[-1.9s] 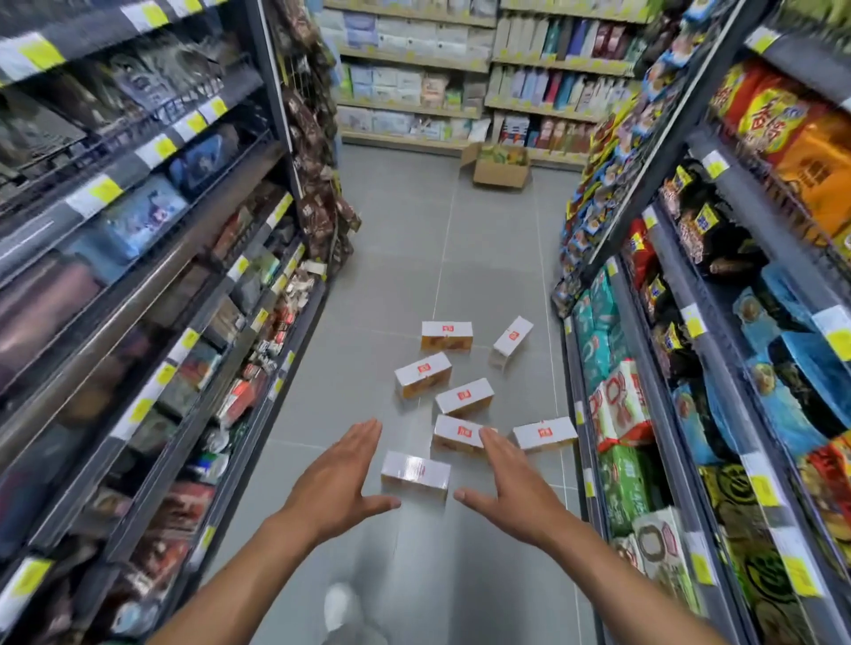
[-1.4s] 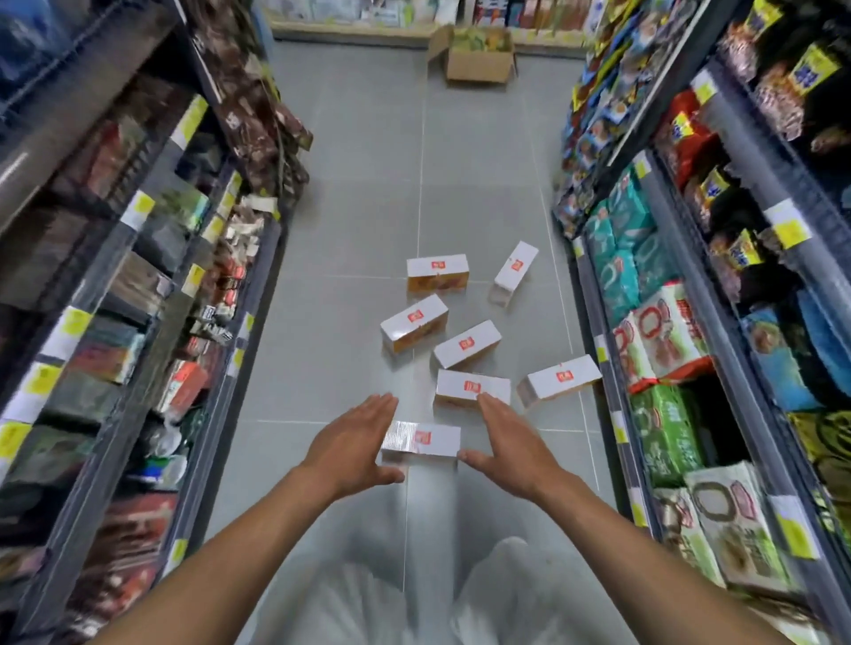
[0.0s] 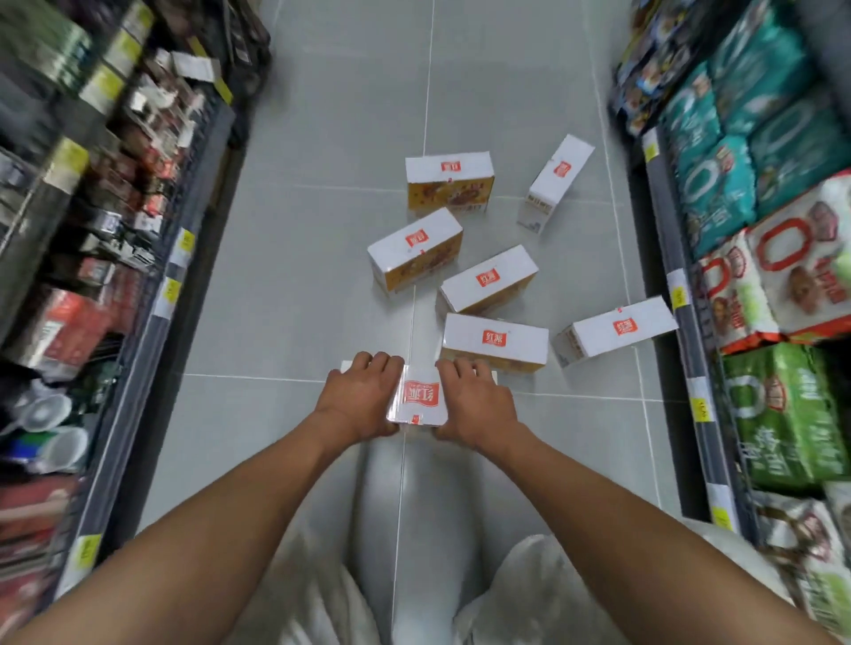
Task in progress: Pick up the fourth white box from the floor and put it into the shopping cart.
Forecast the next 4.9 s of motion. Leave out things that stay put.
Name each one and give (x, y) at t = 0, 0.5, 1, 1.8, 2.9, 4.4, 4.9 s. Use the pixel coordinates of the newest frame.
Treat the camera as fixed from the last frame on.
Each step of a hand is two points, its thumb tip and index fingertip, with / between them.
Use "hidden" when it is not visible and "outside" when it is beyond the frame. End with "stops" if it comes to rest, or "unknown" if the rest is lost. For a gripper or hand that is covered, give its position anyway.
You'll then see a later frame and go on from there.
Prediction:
white box with red logo: (419, 395) (337, 3) hidden hidden hidden hidden hidden
left hand: (397, 428)/(394, 366) (180, 242)/outside unknown

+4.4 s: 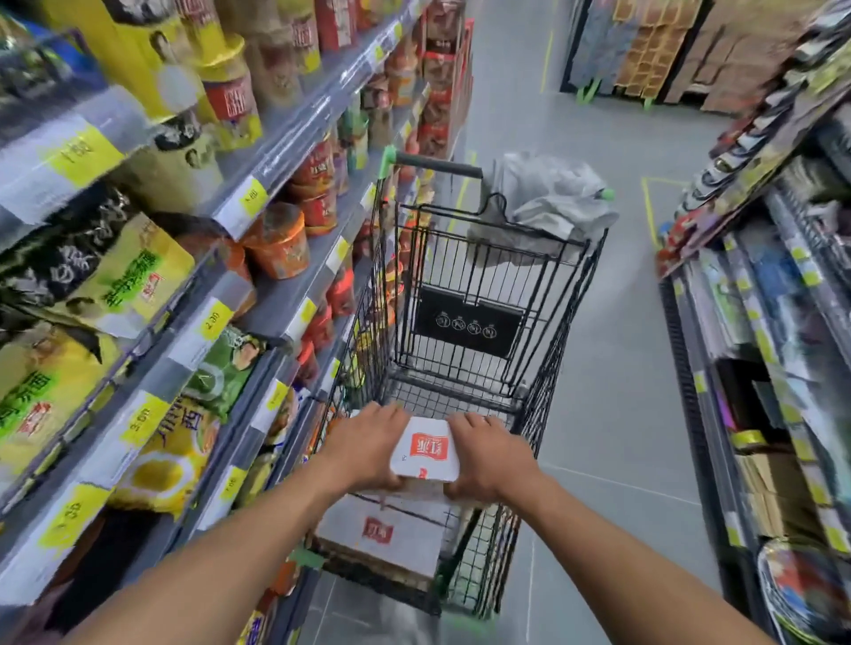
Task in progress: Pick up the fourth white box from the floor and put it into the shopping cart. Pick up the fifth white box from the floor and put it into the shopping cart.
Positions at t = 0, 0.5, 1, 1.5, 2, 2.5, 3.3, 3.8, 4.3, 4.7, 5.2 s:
white box with red logo: (427, 452) (425, 385) (416, 404) (410, 418) (408, 422) (408, 422) hidden hidden hidden hidden hidden
left hand: (410, 479)/(407, 418) (408, 408)/(410, 360) (405, 427)/(405, 384) (395, 438)/(400, 395) (395, 442)/(399, 397) (417, 413)/(382, 379) outside unknown
right hand: (442, 487)/(448, 419) (423, 416)/(444, 370) (418, 431)/(430, 390) (410, 441)/(426, 400) (408, 446)/(424, 402) (425, 421)/(428, 354) outside unknown

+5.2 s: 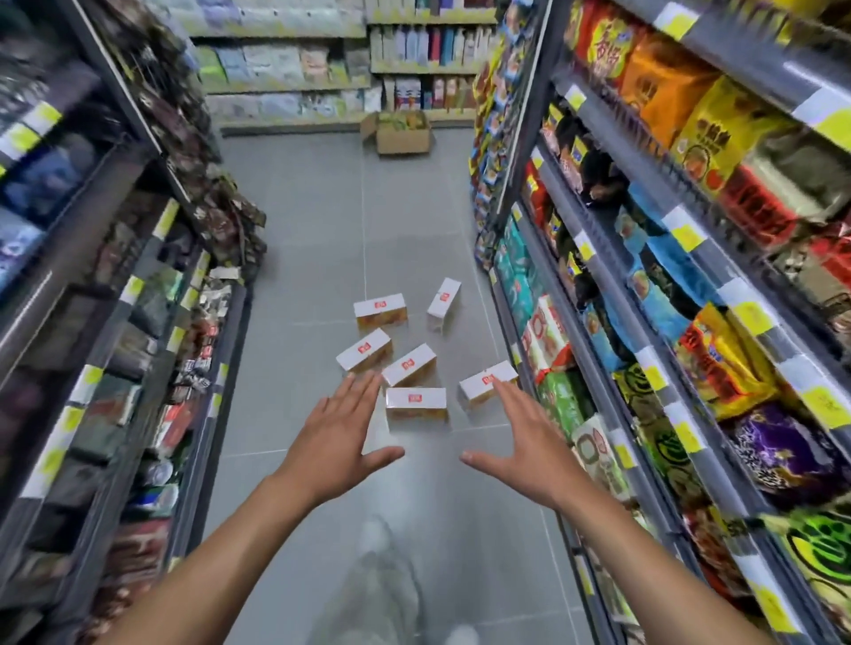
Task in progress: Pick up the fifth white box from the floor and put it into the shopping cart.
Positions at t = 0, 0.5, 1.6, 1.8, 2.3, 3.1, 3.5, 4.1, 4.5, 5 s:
white box with red logo: (416, 402) (416, 402) (416, 398) (415, 398) (404, 375) (348, 252) (309, 295) outside hidden hidden
left hand: (403, 444)/(376, 369) (375, 347)/(366, 308) (415, 409)/(409, 379) (415, 406)/(407, 377) (403, 385)/(396, 360) (361, 267)/(321, 249) (330, 307)/(268, 297) outside unknown
right hand: (462, 450)/(496, 375) (419, 329)/(446, 299) (418, 410)/(420, 384) (416, 408)/(419, 386) (405, 383)/(406, 362) (362, 266)/(346, 232) (334, 312)/(286, 278) outside unknown

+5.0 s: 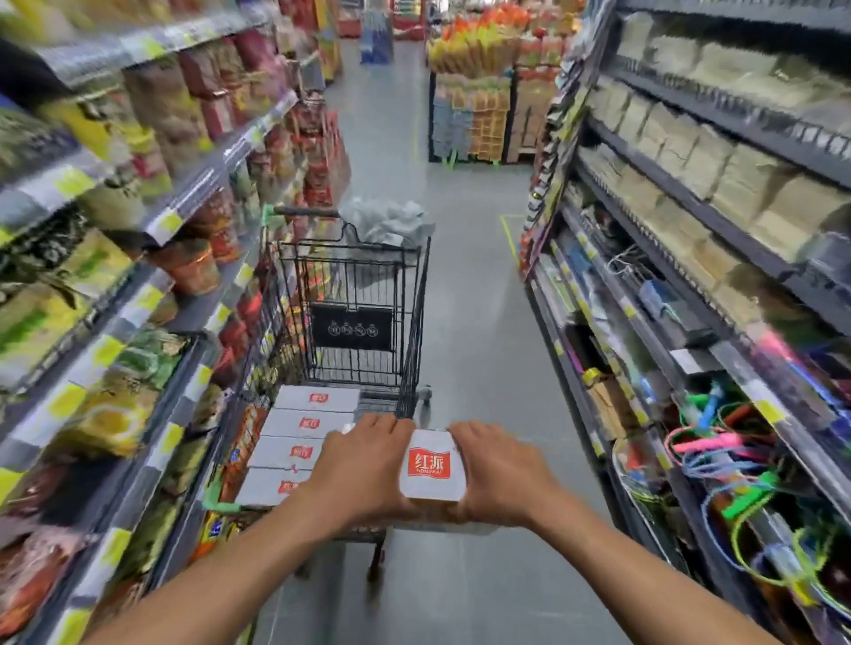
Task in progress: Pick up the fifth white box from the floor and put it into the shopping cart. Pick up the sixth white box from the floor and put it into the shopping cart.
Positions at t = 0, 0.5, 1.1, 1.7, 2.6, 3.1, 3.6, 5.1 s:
white box with red logo: (429, 469) (325, 367) (311, 321) (322, 371) (317, 379) (317, 379) hidden hidden
left hand: (437, 509)/(408, 434) (333, 389)/(306, 344) (310, 345)/(303, 304) (313, 384)/(315, 356) (311, 342)/(301, 316) (265, 326)/(235, 289) (281, 370)/(211, 351) unknown
right hand: (432, 508)/(448, 443) (338, 397)/(335, 347) (329, 342)/(327, 307) (333, 384)/(334, 360) (315, 330)/(329, 310) (295, 284)/(301, 261) (293, 332)/(268, 300) unknown

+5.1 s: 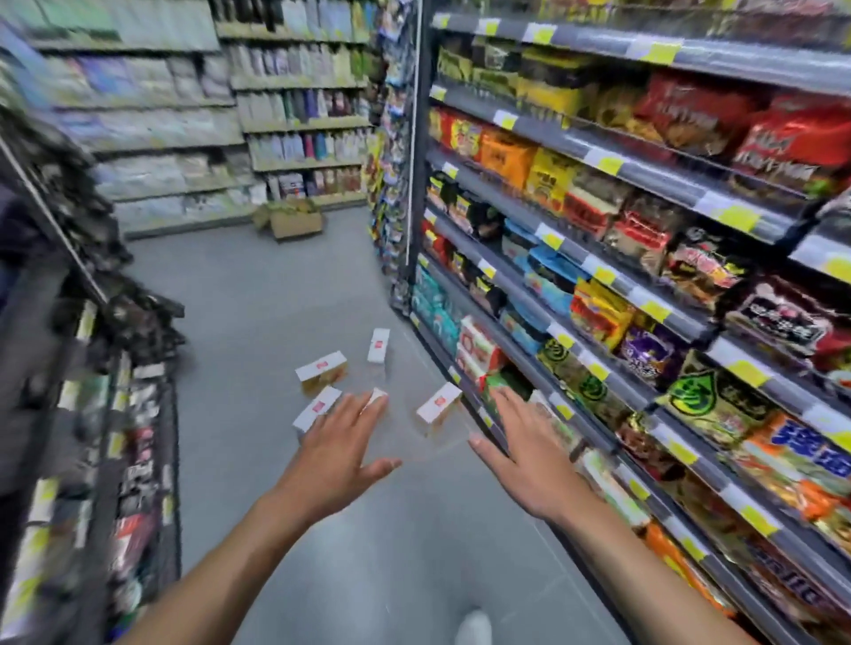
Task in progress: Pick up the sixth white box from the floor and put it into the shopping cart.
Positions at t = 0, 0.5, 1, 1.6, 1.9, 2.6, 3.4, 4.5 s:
white box with red logo: (376, 398) (376, 398) (376, 398) (376, 398) (376, 398) (363, 406) (349, 267) (248, 283)
left hand: (397, 456)/(383, 395) (387, 338)/(365, 313) (374, 315)/(352, 300) (366, 369)/(347, 354) (367, 401)/(347, 388) (366, 417)/(350, 404) (351, 278)/(333, 264) (264, 304)/(214, 296)
right hand: (475, 431)/(491, 383) (447, 312)/(451, 290) (432, 290)/(436, 277) (384, 342)/(380, 325) (384, 391)/(367, 371) (372, 409)/(358, 396) (365, 273)/(346, 257) (268, 288)/(213, 285)

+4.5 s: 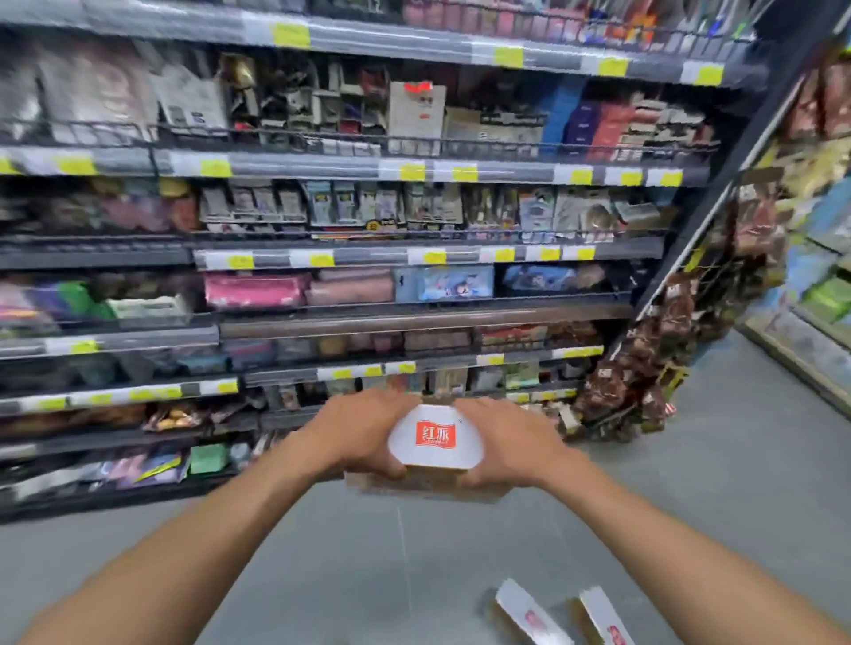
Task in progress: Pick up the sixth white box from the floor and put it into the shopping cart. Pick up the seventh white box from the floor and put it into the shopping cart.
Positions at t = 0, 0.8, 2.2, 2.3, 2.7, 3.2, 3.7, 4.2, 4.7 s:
white box with red logo: (433, 446) outside hidden hidden hidden hidden hidden hidden hidden
left hand: (406, 473)/(421, 410) outside unknown
right hand: (454, 480)/(451, 409) outside unknown

